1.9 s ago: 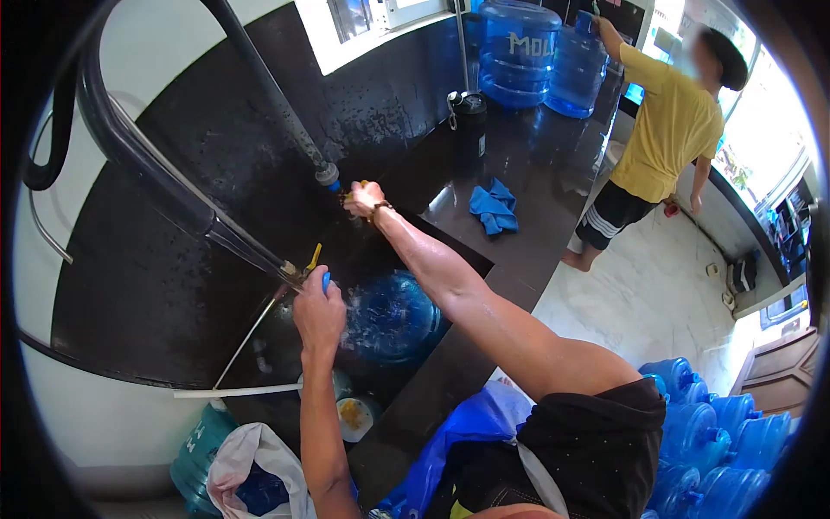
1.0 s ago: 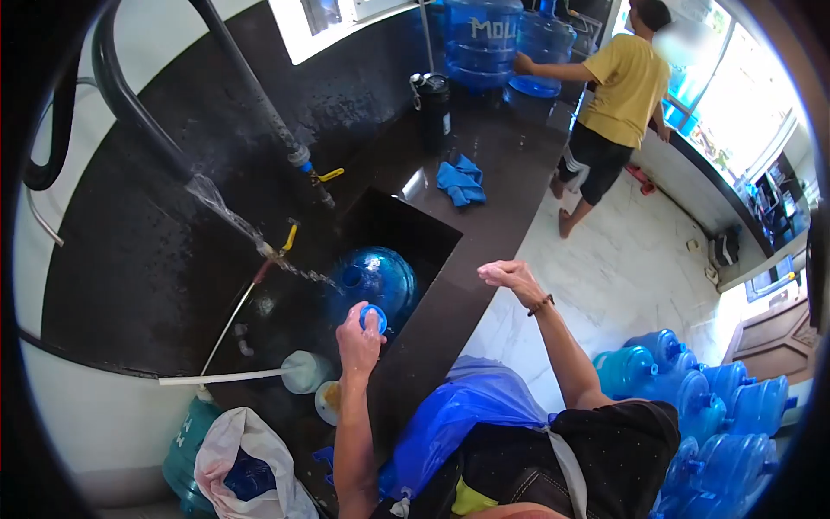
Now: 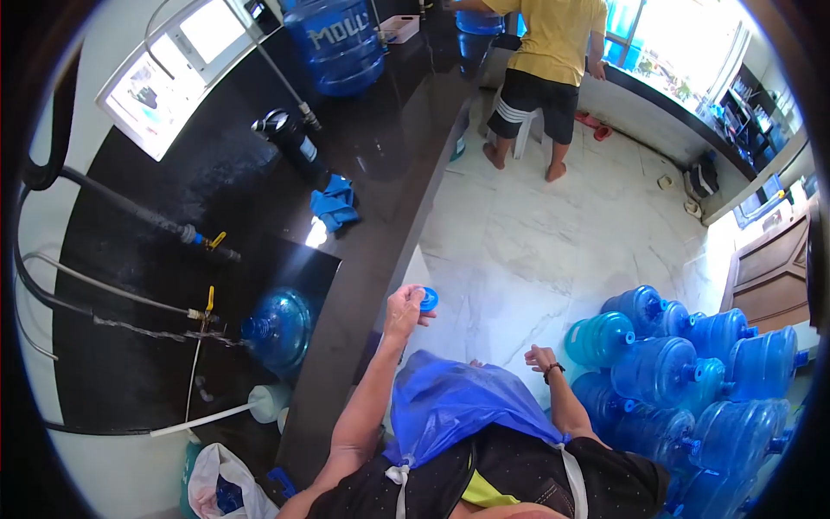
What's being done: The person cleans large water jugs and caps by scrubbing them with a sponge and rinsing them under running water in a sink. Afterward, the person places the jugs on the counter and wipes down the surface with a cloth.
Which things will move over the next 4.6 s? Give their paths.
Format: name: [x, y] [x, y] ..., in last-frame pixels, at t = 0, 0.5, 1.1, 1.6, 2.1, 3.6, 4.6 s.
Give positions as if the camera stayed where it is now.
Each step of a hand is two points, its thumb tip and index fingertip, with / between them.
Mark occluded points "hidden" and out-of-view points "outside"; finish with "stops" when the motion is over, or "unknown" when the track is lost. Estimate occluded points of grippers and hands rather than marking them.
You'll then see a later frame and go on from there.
small blue jug cap: [425, 300] [521, 115] outside [414, 1] hidden hidden hidden
left hand: [424, 288]/[426, 289] [506, 156]/[510, 126] [431, 13]/outside [453, 134]/[453, 135] [386, 306]/[359, 298] outside [260, 374]/[257, 365]
right hand: [533, 345]/[525, 355] [551, 305]/[543, 316] [562, 270]/[554, 278] [549, 255]/[545, 265] [523, 309]/[523, 311] [254, 317]/[259, 308] [252, 315]/[256, 311]

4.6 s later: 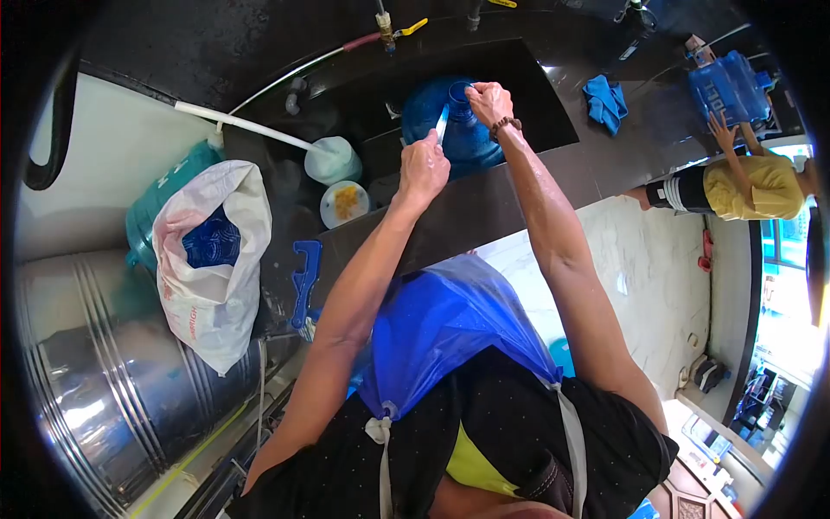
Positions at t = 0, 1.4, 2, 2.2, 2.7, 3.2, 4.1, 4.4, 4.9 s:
knife: [441, 128] [286, 259] [262, 304] [267, 286] [266, 285] hidden hidden hidden hidden
blue plastic neck seal: [460, 95] [255, 191] hidden hidden hidden hidden hidden hidden hidden
left hand: [437, 146]/[435, 133] [292, 285]/[290, 278] [272, 325]/[262, 315] [275, 303]/[264, 292] [306, 301]/[292, 287] [328, 218]/[326, 210] [357, 231]/[356, 225] [353, 220]/[348, 219] [351, 223]/[348, 219]
right hand: [469, 87]/[470, 87] [244, 179]/[239, 173] [211, 215]/[203, 221] [227, 199]/[222, 200] [416, 114]/[409, 108] [465, 111]/[467, 68] [442, 96]/[447, 77] stops

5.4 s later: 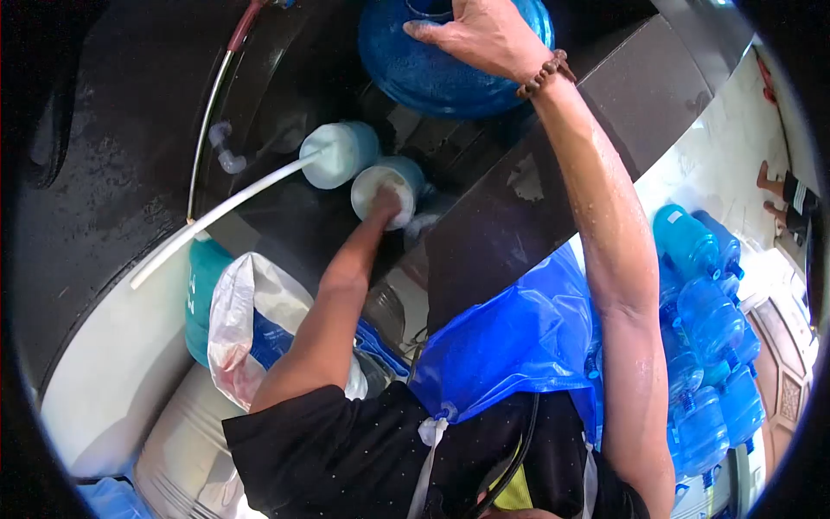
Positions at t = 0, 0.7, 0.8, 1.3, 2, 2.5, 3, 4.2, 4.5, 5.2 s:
large blue water jug: [454, 45] [451, 42] [459, 37] [464, 30] [472, 26] [445, 21] [486, 10] [625, 34] [654, 143] [635, 247]
yellow sponge: hidden [332, 146] [354, 78] [539, 23] [393, 30] hidden hidden [319, 96] [596, 159] [751, 270]
left hand: [401, 209]/[395, 202] [362, 144]/[356, 135] [401, 73]/[336, 60] [540, 34]/[540, 17] [427, 40]/[423, 8] [530, 77]/[539, 50] [405, 183]/[400, 191] [509, 276]/[296, 46] [767, 296]/[772, 264] [741, 345]/[752, 325]
right hand: [421, 25]/outside [405, 21]/outside [388, 10]/outside [413, 11]/outside [431, 15]/outside [393, 12]/outside outside [729, 257]/[748, 234] [709, 312]/[726, 305] [682, 369]/[695, 369]

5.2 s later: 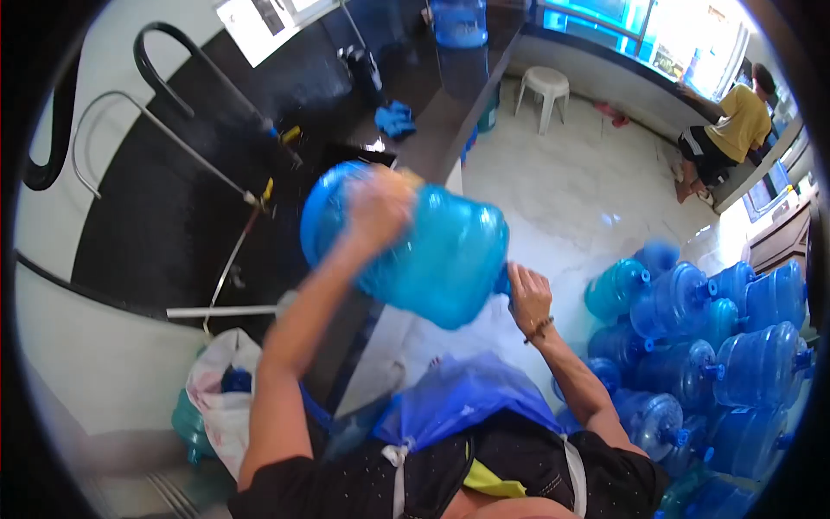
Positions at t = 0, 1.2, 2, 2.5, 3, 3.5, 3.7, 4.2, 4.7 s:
large blue water jug: [409, 247] [397, 249] [419, 205] [414, 235] [410, 230] [422, 235] [422, 234] [363, 224] [338, 218]
yellow sponge: [405, 180] [404, 195] [361, 190] [413, 216] [319, 163] [307, 207] [313, 209] [331, 217] [407, 281]
left hand: [401, 190]/[398, 183] [404, 206]/[401, 199] [369, 193]/[365, 180] [413, 218]/[416, 207] [332, 168]/[325, 160] [307, 197]/[327, 195] [341, 230]/[347, 231] [342, 219]/[334, 210] [412, 289]/[405, 276]
right hand: [516, 282]/[512, 264] [514, 255]/[509, 245] [495, 289]/[467, 299] [516, 307]/[484, 333] [517, 271]/[514, 251] [520, 268]/[520, 257] [517, 266]/[515, 253] [454, 286]/[454, 262] [406, 261]/[395, 273]

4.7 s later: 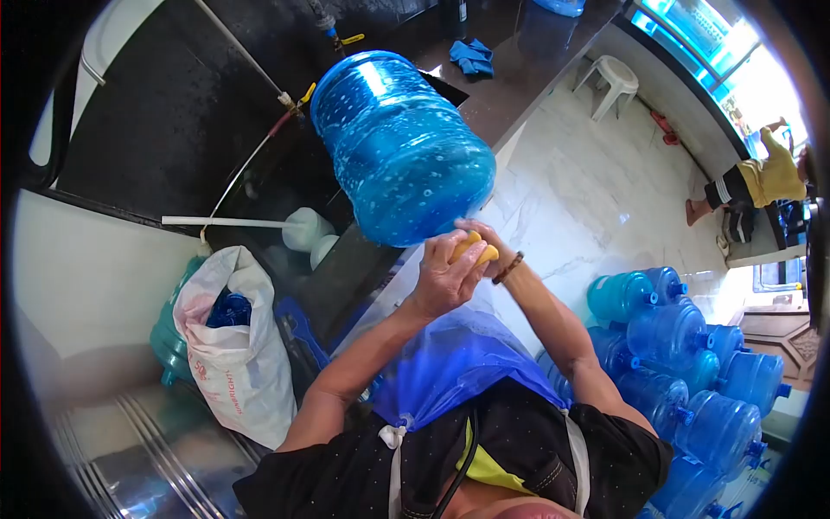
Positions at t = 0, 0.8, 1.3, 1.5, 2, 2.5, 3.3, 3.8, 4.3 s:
large blue water jug: [402, 149] [444, 147] [455, 159] [448, 162] [426, 168] [373, 129] [347, 147] [337, 150] [344, 142]
yellow sponge: [475, 249] [520, 207] [379, 46] [374, 74] hidden hidden [334, 231] stops
yellow valve lever: [351, 39] [351, 39] [351, 39] [351, 39] [351, 39] [351, 39] [351, 39] [356, 39] [328, 32]
left hand: [484, 263]/[482, 247] [522, 224]/[531, 204] [381, 38]/[375, 49] [374, 77]/[380, 88] [301, 186]/[294, 192] [309, 236]/[302, 248] [351, 129]/[325, 114] [330, 137]/[305, 138] [337, 126]/[310, 129]
right hand: [469, 221]/[452, 230] [521, 254]/[530, 228] [524, 250]/[532, 228] [521, 244]/[528, 235] [536, 207]/[535, 184] [471, 95]/[465, 70] [341, 138]/[347, 128] [349, 42]/[347, 47] [335, 48]/[336, 43]

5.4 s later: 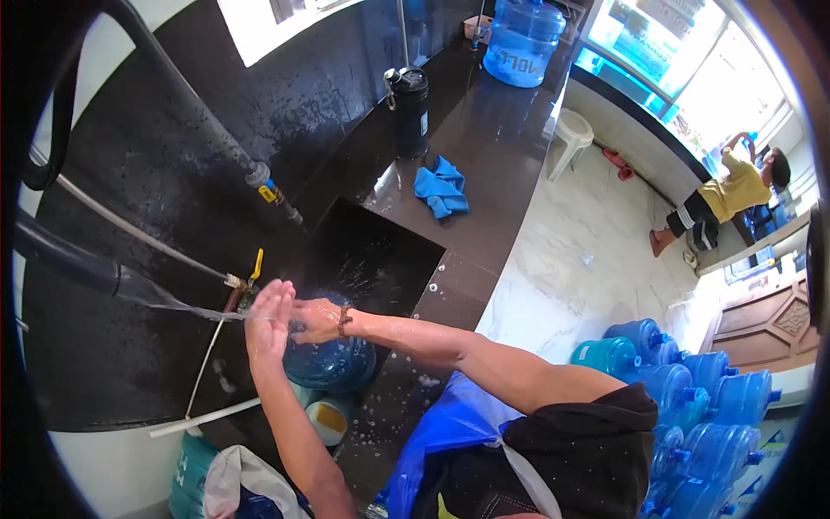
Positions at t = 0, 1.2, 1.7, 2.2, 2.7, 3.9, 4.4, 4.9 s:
left hand: [279, 296]/[281, 283] [315, 317]/[306, 324] [335, 325]/[326, 325] [329, 329]/[318, 334] [295, 324]/[299, 314] [302, 321]/[303, 315] [306, 328]/[306, 322] [324, 324]/[305, 331]
right hand: [296, 338]/[283, 314] [322, 348]/[308, 313] [336, 345]/[316, 313] [336, 354]/[315, 311] [313, 344]/[301, 309] [308, 347]/[299, 315] [309, 346]/[296, 320] [316, 347]/[299, 316]

